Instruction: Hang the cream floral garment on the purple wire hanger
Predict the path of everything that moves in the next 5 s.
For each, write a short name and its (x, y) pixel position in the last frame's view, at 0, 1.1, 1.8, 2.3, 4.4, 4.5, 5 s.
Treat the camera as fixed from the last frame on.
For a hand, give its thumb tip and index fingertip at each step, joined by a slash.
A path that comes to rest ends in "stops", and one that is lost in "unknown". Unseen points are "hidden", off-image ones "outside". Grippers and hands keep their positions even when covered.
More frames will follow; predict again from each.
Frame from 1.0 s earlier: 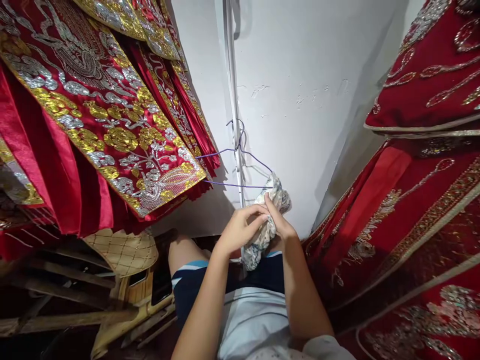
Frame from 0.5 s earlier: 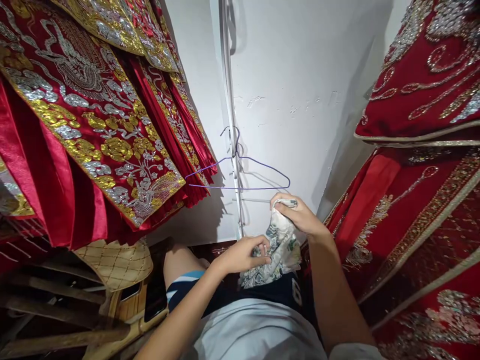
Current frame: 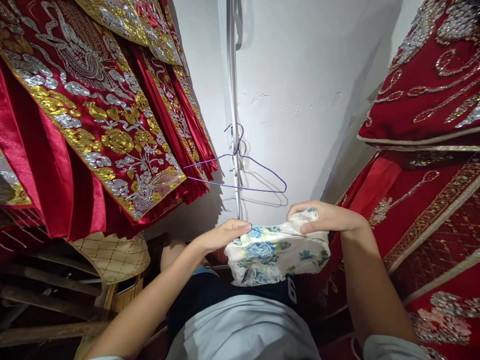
cream floral garment: (276, 252) (245, 217) (248, 208) (243, 213) (229, 221) (224, 223) (224, 216)
left hand: (256, 228)/(247, 241) (200, 220)/(201, 221) (194, 169)/(202, 166) (220, 167)/(214, 170) unknown
right hand: (298, 229)/(291, 226) (264, 160)/(262, 161) (267, 157)/(267, 158) (280, 165)/(282, 169) (263, 215)/(257, 230) (254, 221)/(252, 235) (241, 221)/(248, 233)

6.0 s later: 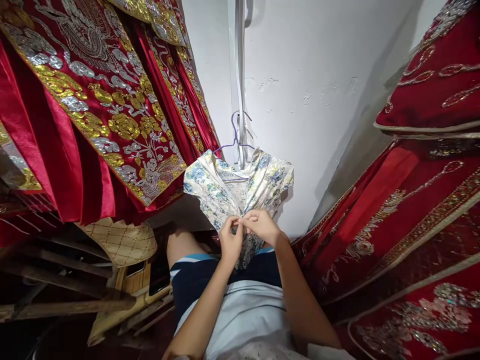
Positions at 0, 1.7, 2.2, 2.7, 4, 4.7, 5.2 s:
cream floral garment: (239, 200) (244, 205) (264, 220) (264, 245) (238, 220) (249, 204) (247, 198)
purple wire hanger: (238, 160) (238, 160) (238, 160) (238, 160) (247, 161) (241, 156) (235, 146)
left hand: (242, 223)/(241, 221) (190, 187)/(191, 191) (257, 213)/(260, 218) (245, 242)/(239, 246) (209, 166)/(214, 165) (207, 157)/(208, 166) (200, 149)/(203, 159)
right hand: (237, 223)/(242, 227) (247, 208)/(250, 213) (251, 206)/(252, 218) (264, 237)/(260, 232) (266, 194)/(260, 167) unknown

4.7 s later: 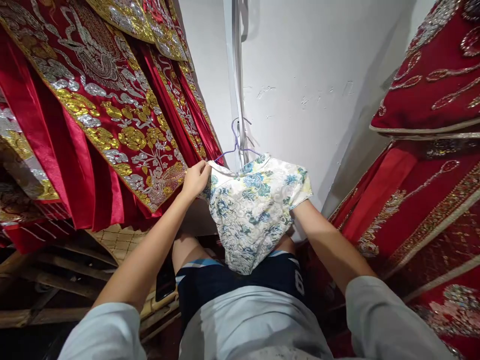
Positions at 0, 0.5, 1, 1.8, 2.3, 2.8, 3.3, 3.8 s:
cream floral garment: (251, 208) (249, 202) (198, 257) (199, 252) (208, 252) (248, 209) (245, 215) (235, 211)
purple wire hanger: (241, 161) (236, 152) (179, 217) (186, 221) (199, 223) (257, 154) (236, 167) (236, 167)
left hand: (209, 163)/(210, 172) (202, 156)/(205, 165) (189, 151)/(197, 177) (207, 156)/(214, 179) (225, 159)/(228, 177) (185, 189)/(207, 191) (219, 223)/(219, 220) (210, 227)/(206, 226)

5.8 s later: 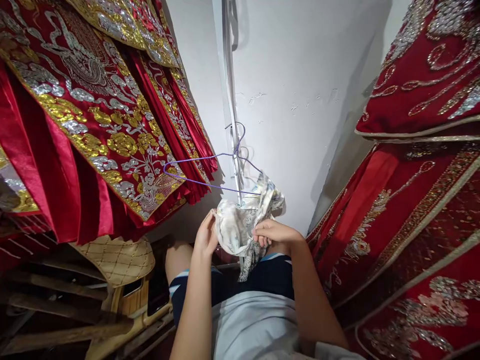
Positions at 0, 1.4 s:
cream floral garment: (247, 222) (233, 225)
left hand: (216, 210)/(218, 213) (189, 217)/(190, 221)
right hand: (249, 231)/(255, 240) (265, 190)/(262, 192)

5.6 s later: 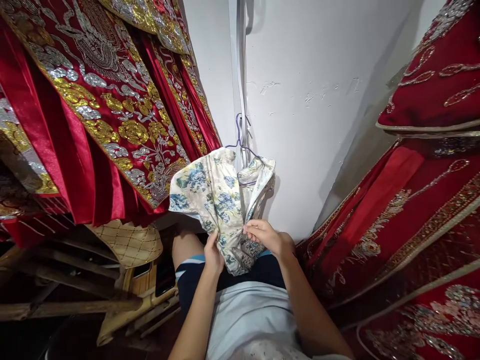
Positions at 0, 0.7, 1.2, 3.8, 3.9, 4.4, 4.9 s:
cream floral garment: (225, 202) (235, 201) (235, 203) (271, 245) (263, 239) (232, 219) (239, 218)
left hand: (217, 227)/(216, 227) (241, 233)/(241, 235) (238, 225)/(234, 230) (252, 249)/(244, 252) (231, 243)/(225, 244) (195, 203)/(202, 204) (207, 173)/(208, 166)
right hand: (241, 228)/(244, 234) (242, 208)/(240, 213) (238, 157)/(236, 162) (266, 222)/(269, 224) (280, 202)/(279, 215) (259, 181)/(253, 181) (265, 181)/(267, 186)

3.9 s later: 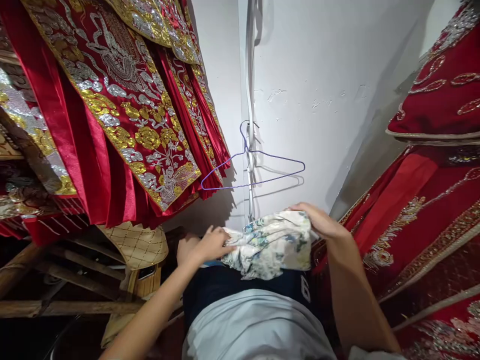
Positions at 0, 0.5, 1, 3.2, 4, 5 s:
cream floral garment: (270, 245) (239, 224) (246, 223) (229, 260) (262, 209) (248, 208)
purple wire hanger: (252, 168) (252, 168) (255, 167) hidden (274, 152) (253, 168)
left hand: (237, 248)/(230, 249) (202, 207)/(209, 208) (215, 178)/(216, 171) unknown
right hand: (288, 208)/(287, 221) (265, 186)/(260, 186) (272, 187)/(273, 191) (289, 272)/(251, 249) (342, 184)/(338, 184) (253, 229)/(262, 239)

